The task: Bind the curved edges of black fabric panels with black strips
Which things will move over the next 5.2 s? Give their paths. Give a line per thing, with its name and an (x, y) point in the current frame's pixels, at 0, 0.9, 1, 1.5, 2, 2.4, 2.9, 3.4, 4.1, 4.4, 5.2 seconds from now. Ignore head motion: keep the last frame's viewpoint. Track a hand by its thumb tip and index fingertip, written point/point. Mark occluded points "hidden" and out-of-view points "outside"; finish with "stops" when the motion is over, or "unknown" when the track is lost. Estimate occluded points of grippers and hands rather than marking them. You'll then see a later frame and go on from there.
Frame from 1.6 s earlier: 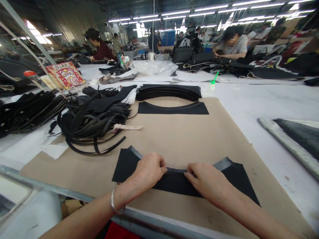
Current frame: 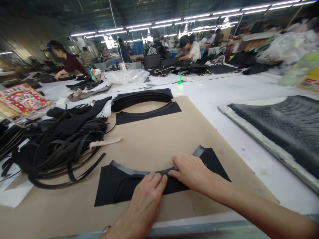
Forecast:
black curved fabric panel: (167, 182) (165, 182) (165, 182) (163, 183) (163, 182) (163, 182) (166, 184) (161, 184) (164, 184) (165, 184) (161, 186)
left hand: (156, 189)/(169, 179) (158, 192)/(175, 175) (161, 190)/(174, 175) (170, 187)/(183, 172) (172, 187)/(184, 173) (173, 186)/(185, 171) (180, 186)/(184, 172) (140, 176)/(145, 171) (132, 175)/(132, 175) (132, 173)/(133, 173) (120, 168)/(121, 167)
right hand: (172, 171)/(178, 170) (188, 167)/(192, 169) (188, 168)/(193, 168) (202, 157)/(203, 157) (201, 155)/(200, 155) (203, 153)/(203, 152) (202, 153)/(203, 153) (165, 180)/(156, 177) (172, 182)/(159, 179) (171, 182)/(158, 179) (153, 188)/(138, 178)

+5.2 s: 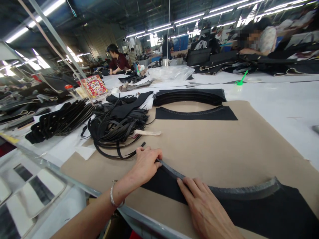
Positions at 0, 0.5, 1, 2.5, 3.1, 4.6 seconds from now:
black curved fabric panel: (207, 204) (203, 200) (197, 199) (196, 197) (193, 195) (189, 196)
narrow black binding strip: (208, 193) (205, 191) (201, 189) (200, 190) (198, 190) (194, 190)
left hand: (159, 163)/(161, 161) (160, 162)/(160, 159) (154, 157)/(154, 154) (148, 153)/(157, 147) (152, 155)/(155, 159) (142, 165)/(153, 160)
right hand: (195, 200)/(178, 180) (194, 202)/(177, 181) (175, 188)/(163, 171) (164, 169)/(161, 159) (161, 162)/(157, 161) (160, 165)/(152, 157)

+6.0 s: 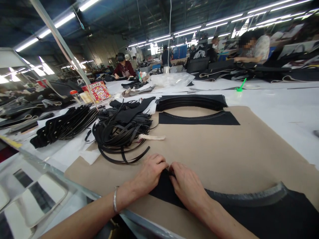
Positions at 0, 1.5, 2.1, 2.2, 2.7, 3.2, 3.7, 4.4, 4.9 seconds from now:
black curved fabric panel: (212, 208) (218, 208) (219, 209) (221, 210) (220, 210) (221, 214) (223, 216) (232, 238) outside
left hand: (163, 167)/(170, 169) (169, 183)/(182, 181) (177, 192)/(190, 186) (178, 192)/(192, 185) (193, 191)/(202, 193) (197, 195)/(206, 198) (193, 208)/(211, 200) (202, 219)/(217, 209) (209, 219)/(226, 212)
right hand: (174, 175)/(170, 174) (191, 188)/(185, 192) (205, 195)/(203, 200) (205, 196)/(202, 199) (209, 196)/(209, 196) (216, 198)/(213, 201) (226, 206)/(228, 214) (223, 217)/(222, 222) (244, 230)/(243, 237)

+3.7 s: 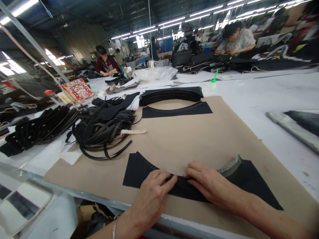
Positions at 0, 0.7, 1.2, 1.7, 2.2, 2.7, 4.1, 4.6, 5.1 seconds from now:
black curved fabric panel: (187, 189) (192, 204) (194, 204) (197, 207) (198, 212) (196, 210) stops
left hand: (164, 187)/(179, 178) (170, 194)/(182, 184) (175, 192)/(189, 185) (180, 206)/(195, 195) (188, 202)/(202, 196) (201, 214)/(211, 201) (219, 222)/(234, 206) (222, 222)/(237, 211) (228, 219)/(247, 211)
right hand: (190, 180)/(191, 186) (187, 190)/(186, 193) (201, 196)/(200, 201) (204, 198)/(207, 204) (210, 203)/(209, 209) (220, 205)/(222, 214) (241, 213)/(237, 215) (259, 215)/(253, 218) (271, 216)/(257, 214)

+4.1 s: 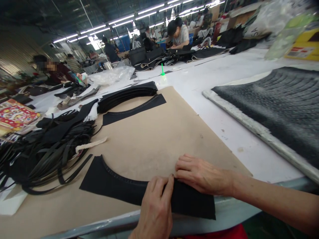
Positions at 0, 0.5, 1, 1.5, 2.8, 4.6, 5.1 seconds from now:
black curved fabric panel: (147, 194) (146, 195) (146, 195) (144, 194) (142, 194) (131, 188) (118, 172)
left hand: (167, 194)/(175, 175) (169, 193)/(179, 178) (174, 188)/(185, 175) (176, 185)/(188, 171) (184, 186)/(195, 169) (125, 174)/(119, 157) (113, 164)/(120, 151)
right hand: (179, 179)/(180, 182) (189, 174)/(189, 178) (197, 171)/(192, 174) (202, 171)/(190, 169) (211, 168)/(196, 166) unknown

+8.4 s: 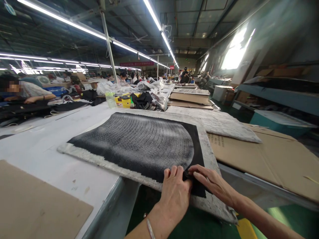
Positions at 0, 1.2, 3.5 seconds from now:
black curved fabric panel: (198, 153) (183, 143) hidden
left hand: (188, 182)/(191, 183) (131, 163)/(143, 162) unknown
right hand: (195, 175)/(189, 172) (142, 83)/(152, 101) unknown

